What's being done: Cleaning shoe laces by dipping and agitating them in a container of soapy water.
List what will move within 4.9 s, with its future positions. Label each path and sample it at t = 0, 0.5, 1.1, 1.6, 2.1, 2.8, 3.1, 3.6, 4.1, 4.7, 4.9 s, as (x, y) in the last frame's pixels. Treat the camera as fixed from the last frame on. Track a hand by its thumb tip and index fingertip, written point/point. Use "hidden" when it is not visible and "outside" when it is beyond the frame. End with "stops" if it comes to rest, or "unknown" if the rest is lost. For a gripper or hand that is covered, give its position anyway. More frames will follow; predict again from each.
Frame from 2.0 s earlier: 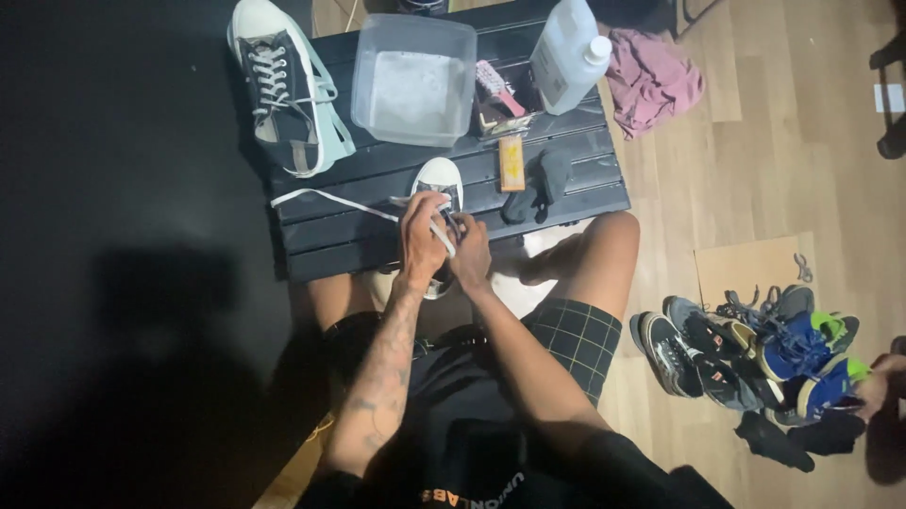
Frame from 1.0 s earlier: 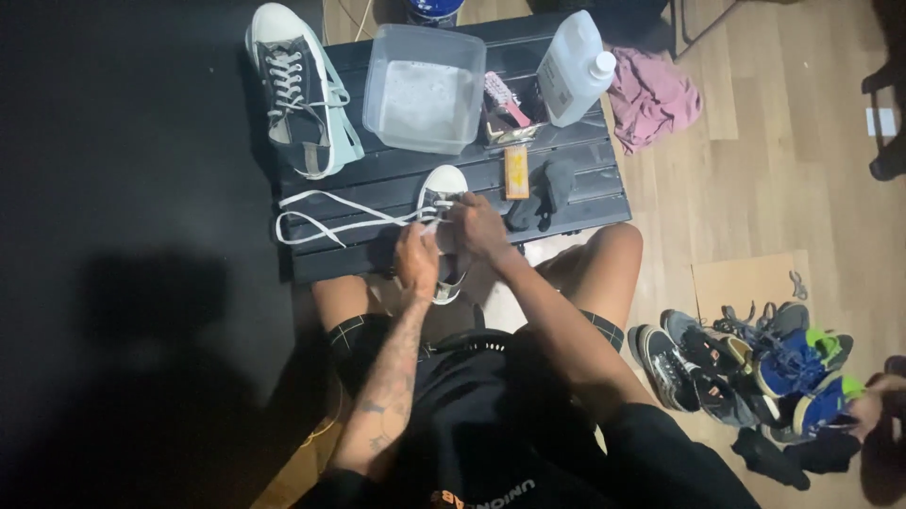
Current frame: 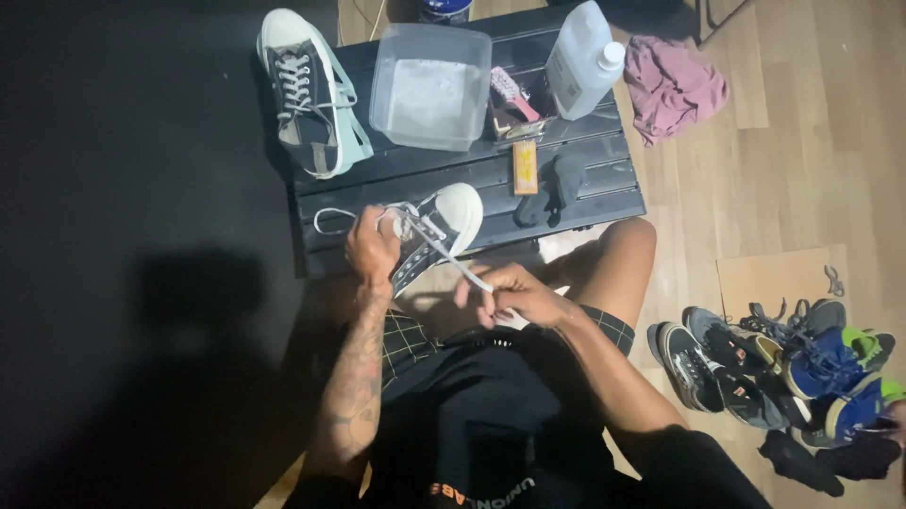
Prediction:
black sneaker with white toe cap: (428, 238) (407, 252) (341, 259) (408, 265) (464, 271) (456, 273) (460, 270) (435, 285) (424, 285) (410, 269) (410, 258)
white shoelace: (432, 243) (427, 261) (447, 285) (432, 235) (460, 238) (454, 248) (463, 246) (438, 268) (421, 290) (443, 290) (445, 265)
left hand: (387, 222)/(386, 219) (365, 233)/(363, 233) (310, 255)/(309, 253) (380, 271)/(380, 269) (430, 282)/(429, 283) (438, 271)/(430, 260) (451, 266)/(447, 264) (409, 270)/(405, 267) (389, 264)/(387, 265) (371, 239)/(369, 242) (367, 229)/(366, 232)
right hand: (482, 304)/(475, 311) (523, 341)/(482, 320) (663, 386)/(616, 390) (512, 270)/(538, 245) (491, 245)/(492, 249) (479, 260)/(483, 254) (472, 261)/(478, 256) (452, 287)/(459, 288) (444, 334)/(438, 347) (531, 368)/(506, 369) (566, 362)/(514, 325)

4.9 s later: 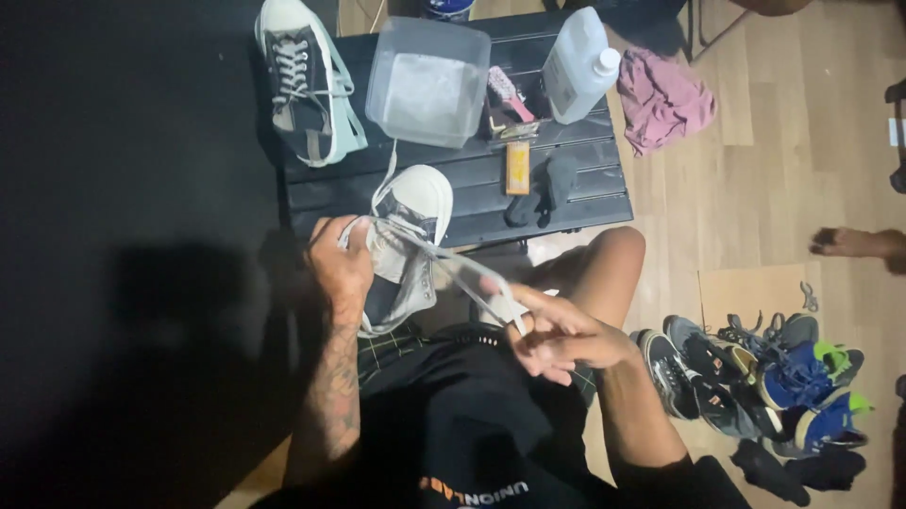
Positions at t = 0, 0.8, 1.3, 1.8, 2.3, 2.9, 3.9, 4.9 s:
black sneaker with white toe cap: (402, 250) (369, 254) (396, 224) (397, 221) (427, 228) (429, 237) (412, 222) (403, 229)
white shoelace: (439, 256) (478, 253) (410, 220) (443, 229) (444, 225) (442, 234) (414, 199) (395, 199)
left hand: (361, 219)/(359, 221) (330, 242)/(327, 241) (363, 253)/(362, 250) (371, 246)/(372, 244) (418, 263)/(418, 260) (429, 262)/(428, 260) (396, 213)/(397, 214) (402, 225)/(399, 215)
right hand: (553, 358)/(504, 319) (609, 299)/(596, 306) (556, 245)/(552, 230) (492, 257)/(488, 244) (451, 243)/(449, 240) (433, 243)/(441, 245) (419, 253)/(422, 221) (424, 253)/(430, 229)

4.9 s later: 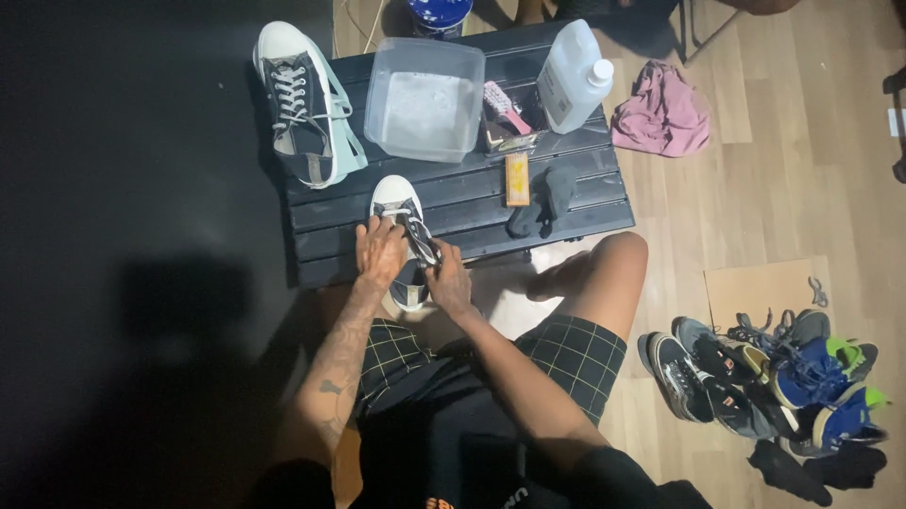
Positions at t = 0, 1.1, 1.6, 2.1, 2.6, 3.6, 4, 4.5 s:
black sneaker with white toe cap: (405, 243) (433, 243) (432, 242) (434, 248) (433, 246) (426, 241) (440, 249) (440, 251)
white shoelace: (396, 213) (426, 216) (380, 208) (371, 238) (318, 237) (362, 250) (384, 240) (653, 179)
left hand: (404, 239)/(401, 229) (427, 227)/(432, 210) (328, 195)/(326, 194) (426, 220)/(430, 216) (220, 219)/(210, 224) (420, 259)/(418, 245) (434, 251)/(425, 239) (428, 250)/(423, 235)
right hand: (426, 266)/(432, 242) (449, 243)/(453, 239) (461, 244)/(470, 239) (458, 247)/(464, 237) (463, 244)/(469, 239) (426, 238)/(419, 212) (456, 204)/(451, 210) outside/(904, 157)

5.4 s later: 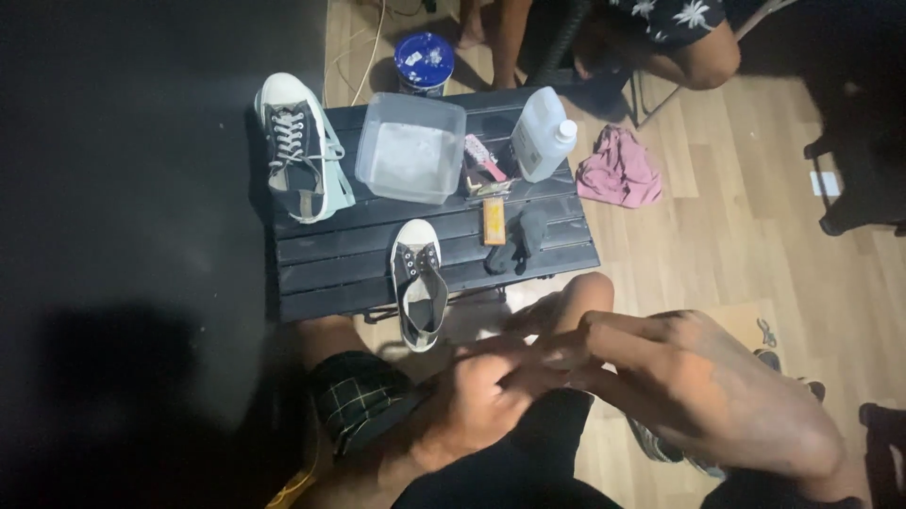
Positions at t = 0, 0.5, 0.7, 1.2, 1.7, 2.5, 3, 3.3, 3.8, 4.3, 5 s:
black sneaker with white toe cap: (419, 284) (419, 284) (419, 284) (419, 284) (419, 284) (419, 284) (419, 284) (419, 284) (417, 287) (363, 258) (362, 269)
white shoelace: (566, 302) (528, 381) (501, 347) (373, 352) (445, 382) (404, 360) (421, 329) (468, 297) (520, 319) (518, 312) (517, 307)
clear plastic tub of soapy water: (411, 148) (411, 148) (411, 148) (411, 148) (411, 148) (411, 148) (411, 148) (411, 148) (411, 148) (411, 148) (421, 192)
left hand: (544, 378)/(531, 365) (558, 418)/(546, 354) (523, 380)/(535, 395) (291, 329)/(307, 326) (472, 421)/(434, 312) (415, 332)/(432, 321) (415, 332)/(418, 309) (427, 307)/(415, 276) (398, 311)/(387, 293) (382, 245)/(364, 209) (428, 243)/(433, 237)
right hand: (580, 389)/(561, 368) (554, 412)/(528, 396) (565, 346)/(520, 293) (476, 374)/(480, 387) (451, 364)/(454, 395) (435, 334)/(442, 318) (441, 332)/(432, 335) (484, 308)/(473, 318) (533, 318)/(526, 327) (530, 319)/(519, 323) (528, 314)/(516, 316)

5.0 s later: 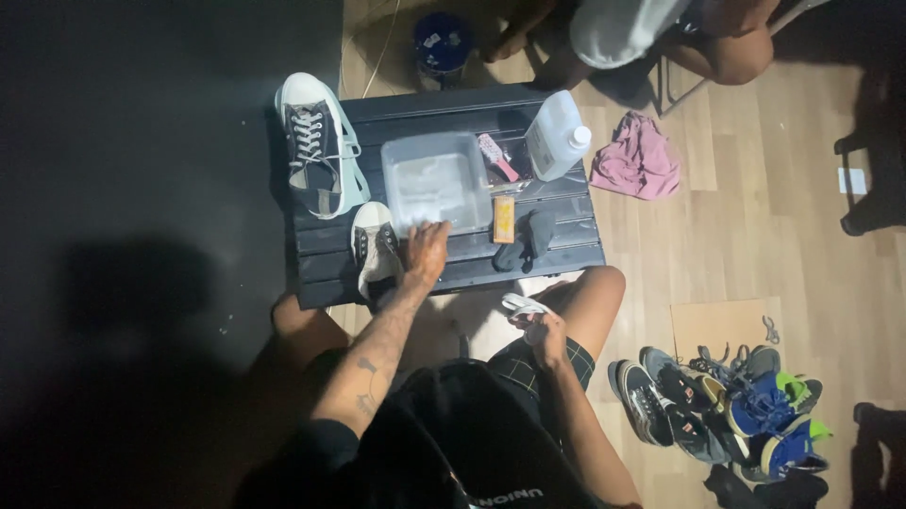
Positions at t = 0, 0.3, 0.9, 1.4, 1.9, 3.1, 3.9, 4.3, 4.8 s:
white shoelace: (524, 305) (524, 302) (518, 274) (434, 240) (440, 239) (434, 241) (426, 243) stops
clear plastic tub of soapy water: (436, 185) (444, 216) (447, 235) stops
yellow-orange scrub brush: (504, 219) (504, 219) (504, 219) (504, 219) (504, 219) (457, 225) (438, 232) (431, 226) (438, 224)
left hand: (441, 236)/(446, 231) (452, 281)/(452, 270) (449, 298)/(446, 283) (343, 343)/(332, 334) (313, 395)/(297, 396) (442, 274)/(435, 239) (421, 265)/(423, 248) (433, 274)/(430, 256) (433, 252)/(428, 251)
right hand: (535, 311)/(523, 313) (533, 311)/(525, 312) (518, 287)/(510, 291) (458, 255)/(465, 236) (516, 161)/(522, 146) (447, 245)/(461, 219) (440, 250)/(438, 233) (431, 247)/(439, 222) (442, 239)/(443, 219)

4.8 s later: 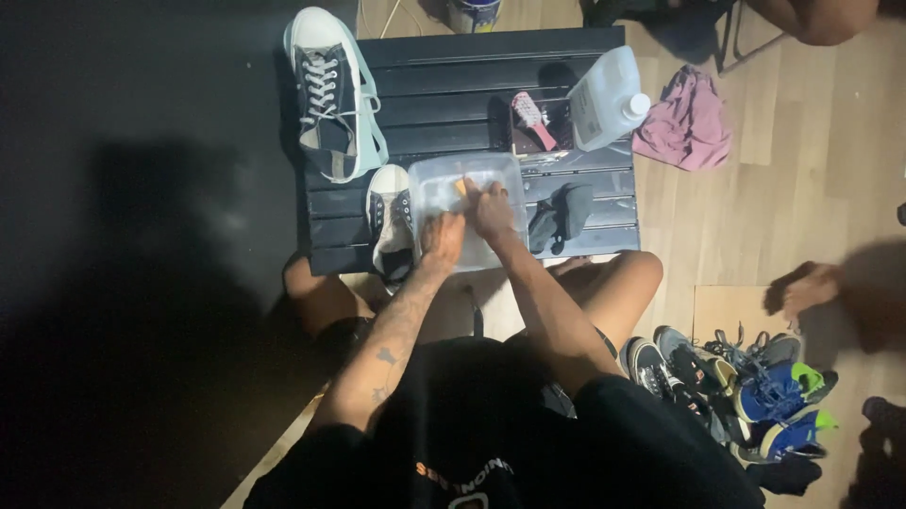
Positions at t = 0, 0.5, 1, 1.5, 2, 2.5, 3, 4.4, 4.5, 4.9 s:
yellow-orange scrub brush: (463, 188) (468, 187) (467, 188) (461, 187) (466, 190) (455, 196) (452, 205) (460, 193) (458, 205) (465, 191)
left hand: (457, 222)/(451, 219) (457, 217)/(459, 198) (460, 242)/(453, 216) (454, 216)/(448, 190) (464, 252)/(451, 214) (458, 264)/(448, 228) (460, 246)/(445, 223) (429, 194)/(427, 219) (434, 200)/(432, 216) (442, 208)/(442, 218)
right hand: (467, 206)/(469, 183) (469, 203)/(471, 185) (469, 210)/(473, 180) (465, 208)/(465, 182) (462, 213)/(462, 181) (465, 216)/(470, 202) (452, 228)/(454, 209) (470, 212)/(469, 204) (473, 216)/(474, 219) (471, 203)/(477, 196)

